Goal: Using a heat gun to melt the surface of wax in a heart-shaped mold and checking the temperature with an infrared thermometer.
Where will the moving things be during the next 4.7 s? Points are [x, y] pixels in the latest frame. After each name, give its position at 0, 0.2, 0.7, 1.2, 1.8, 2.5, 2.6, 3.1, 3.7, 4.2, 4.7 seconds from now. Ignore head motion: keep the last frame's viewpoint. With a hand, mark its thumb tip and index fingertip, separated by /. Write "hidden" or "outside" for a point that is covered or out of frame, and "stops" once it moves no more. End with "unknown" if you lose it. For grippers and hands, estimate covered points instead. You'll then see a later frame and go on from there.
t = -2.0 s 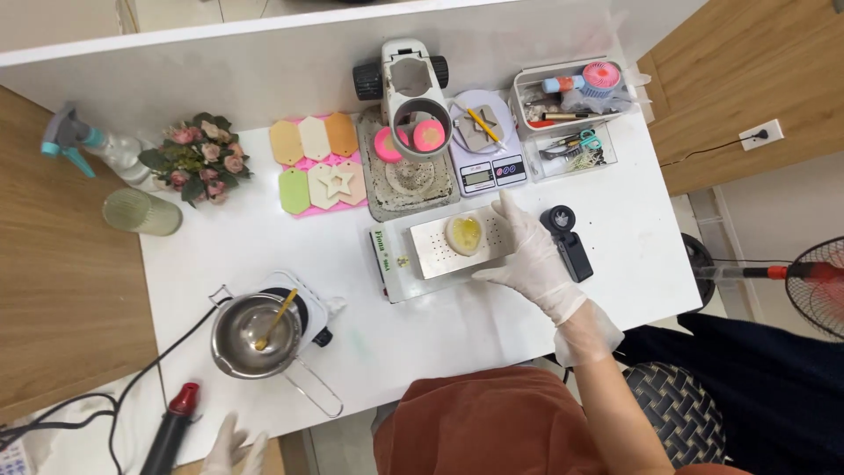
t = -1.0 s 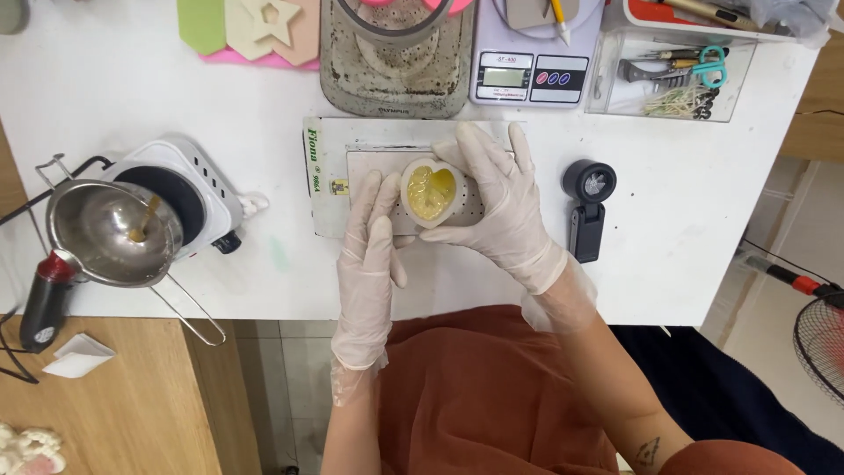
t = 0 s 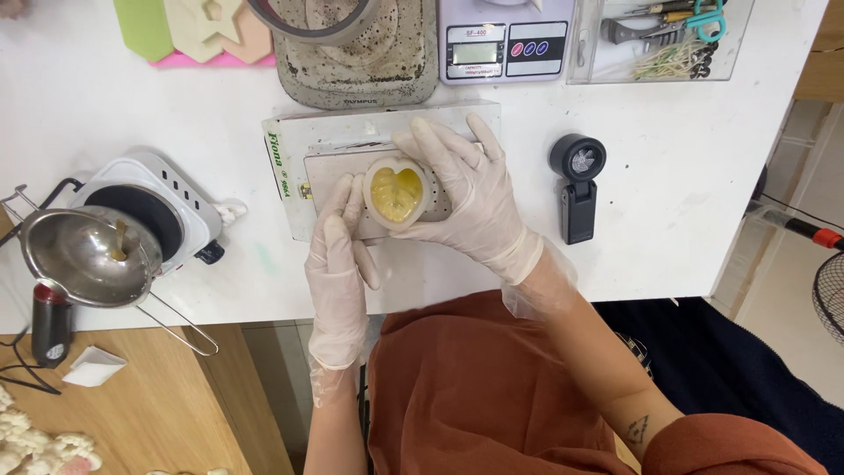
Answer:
left hand: [333, 218]/[348, 182] [325, 218]/[350, 184] [325, 214]/[348, 180] [324, 215]/[345, 180] [328, 219]/[345, 182] [325, 230]/[338, 188] [323, 231]/[338, 190] [338, 243]/[339, 189] [380, 238]/[355, 170] [370, 228]/[365, 171] [372, 221]/[370, 168]
right hand: [389, 231]/[419, 121] [396, 232]/[416, 131] [397, 231]/[419, 130] [393, 230]/[416, 129] [389, 241]/[407, 137] [386, 250]/[395, 142] [388, 250]/[394, 144] [387, 239]/[403, 143] [364, 256]/[431, 178] [359, 243]/[441, 173] [372, 226]/[446, 161]

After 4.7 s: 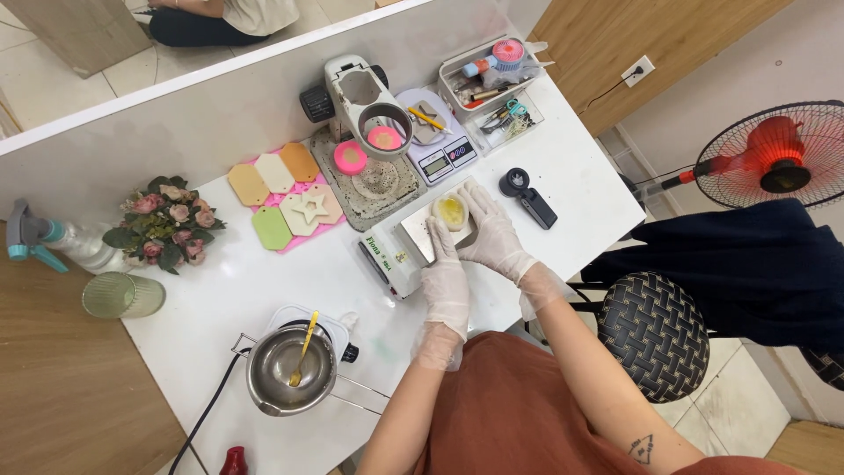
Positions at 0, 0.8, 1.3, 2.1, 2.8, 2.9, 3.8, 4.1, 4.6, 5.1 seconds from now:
black handheld mini fan: [527, 197] [527, 197] [527, 197] [527, 197] [527, 197] [527, 197] [527, 197] [527, 197] [518, 191] [514, 186]
left hand: [445, 266]/[430, 220] [443, 269]/[429, 225] [463, 255]/[423, 224] [427, 230]/[416, 220] [415, 221]/[411, 211] [414, 221]/[411, 211] [410, 224]/[412, 210] [407, 226]/[408, 210] [403, 230]/[406, 213] [405, 235]/[406, 220]
right hand: [449, 254]/[462, 187] [458, 254]/[462, 191] [471, 257]/[463, 191] [485, 192]/[474, 168] [479, 186]/[461, 176] [478, 185]/[460, 176] [475, 186]/[460, 175] [471, 186]/[459, 176] [527, 210]/[544, 175] [525, 209]/[533, 195]

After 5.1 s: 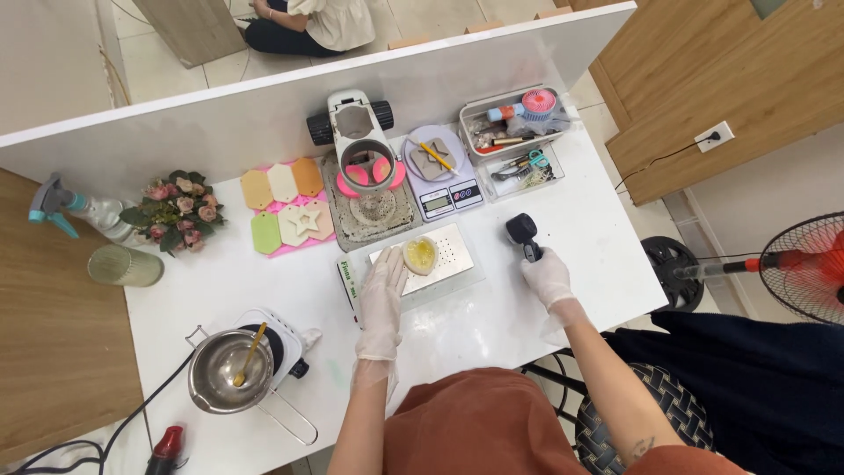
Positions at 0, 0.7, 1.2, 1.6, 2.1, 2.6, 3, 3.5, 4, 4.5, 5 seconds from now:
black handheld mini fan: [525, 236] [539, 209] [488, 211] [468, 211] [458, 221] [449, 223] [451, 221] [445, 224] [453, 229] [451, 212] [445, 214]
left hand: [379, 263]/[389, 248] [390, 275]/[396, 261] [386, 271]/[390, 254] [381, 264]/[385, 248] [379, 257]/[384, 242] [383, 254]/[388, 239] [383, 255]/[388, 239] [385, 257]/[390, 242] [404, 325]/[371, 314] [537, 401]/[474, 315] [427, 296]/[355, 236]
right hand: [524, 263]/[538, 251] [555, 231]/[542, 232] [527, 228]/[529, 195] [487, 242]/[492, 210] [459, 264]/[471, 227] [449, 268]/[462, 225] [451, 261]/[465, 224] [449, 262]/[461, 228] [459, 261]/[471, 232] [459, 251]/[469, 218] [450, 248]/[464, 228]

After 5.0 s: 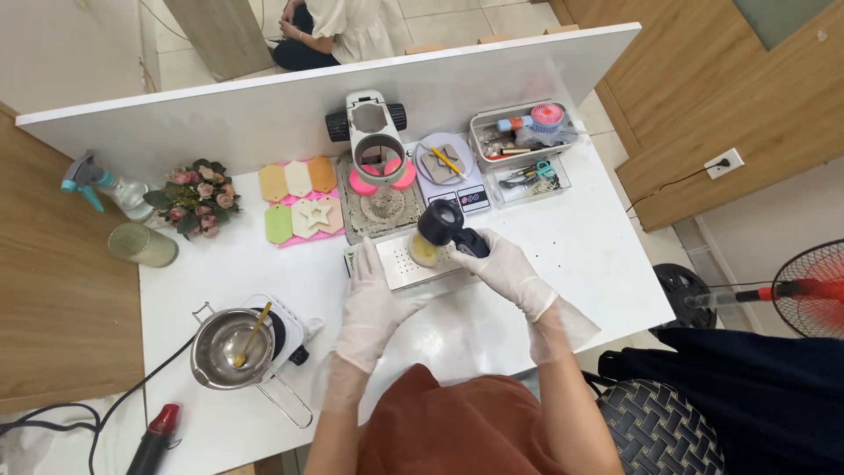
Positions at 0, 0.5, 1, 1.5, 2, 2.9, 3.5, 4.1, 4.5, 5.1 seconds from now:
black handheld mini fan: [451, 228] [459, 230] [458, 221] [466, 219] [477, 234] [497, 209] [477, 211] [470, 217] [448, 233] [450, 240]
left hand: [429, 298]/[364, 237] [436, 289]/[392, 229] [440, 287]/[393, 228] [436, 288]/[393, 228] [434, 288]/[391, 228] [425, 304]/[378, 257] [304, 395]/[242, 418] [303, 387]/[245, 399] [401, 319]/[324, 283] [448, 279]/[398, 216]
right hand: [453, 254]/[468, 238] [463, 264]/[476, 243] [459, 257]/[473, 234] [465, 254]/[480, 233] [482, 262]/[492, 244] [491, 238]/[499, 225] [474, 239]/[483, 226] [469, 247]/[476, 230] [452, 263]/[466, 237] [451, 270]/[465, 247]

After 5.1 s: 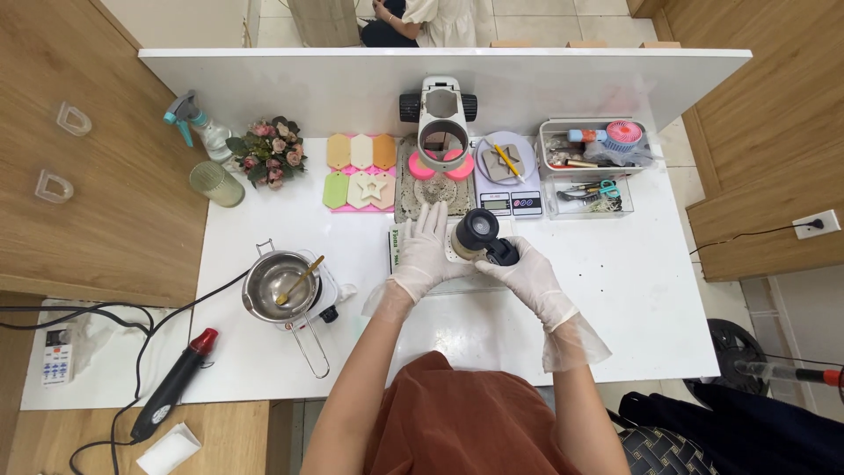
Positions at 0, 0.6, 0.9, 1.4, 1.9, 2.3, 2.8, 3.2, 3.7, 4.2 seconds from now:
black handheld mini fan: [485, 236] [497, 232] [508, 248] [508, 249] [508, 249] [507, 248] [503, 252] stops
left hand: [475, 274]/[441, 202] [472, 282]/[451, 207] [472, 283]/[451, 207] [466, 283]/[448, 208] [462, 286]/[446, 211] [456, 278]/[447, 207] [455, 280]/[445, 208] [448, 279]/[445, 210] [443, 279]/[443, 213] [456, 282]/[442, 210]
right hand: [479, 265]/[499, 247] [480, 259]/[503, 244] [490, 257]/[502, 248] [491, 246]/[506, 247] [491, 241]/[496, 246] [489, 242]/[499, 238] [486, 245]/[501, 240] [482, 248]/[499, 242] [479, 245]/[497, 241] [484, 241]/[492, 233]

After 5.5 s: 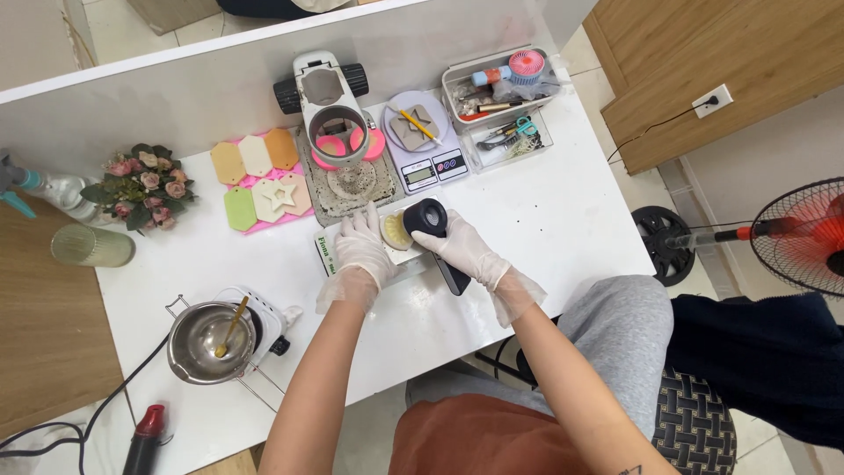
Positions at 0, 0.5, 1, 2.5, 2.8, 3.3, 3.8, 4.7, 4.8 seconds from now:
black handheld mini fan: [434, 237] [436, 237] [434, 239] [444, 234] [488, 240] [549, 286] [562, 281] [553, 289] [553, 288]
left hand: [409, 271]/[366, 200] [412, 271]/[368, 201] [407, 272]/[367, 201] [399, 272]/[365, 202] [405, 271]/[365, 201] [414, 278]/[368, 210] [585, 333]/[570, 335] [570, 337]/[559, 331] [569, 337]/[559, 334]
right hand: [415, 236]/[430, 221] [418, 237]/[432, 223] [417, 240]/[428, 222] [436, 227]/[430, 232] [502, 212]/[460, 223] [557, 279]/[510, 260] [564, 275]/[525, 262] [550, 292]/[529, 281] [550, 292]/[529, 281]

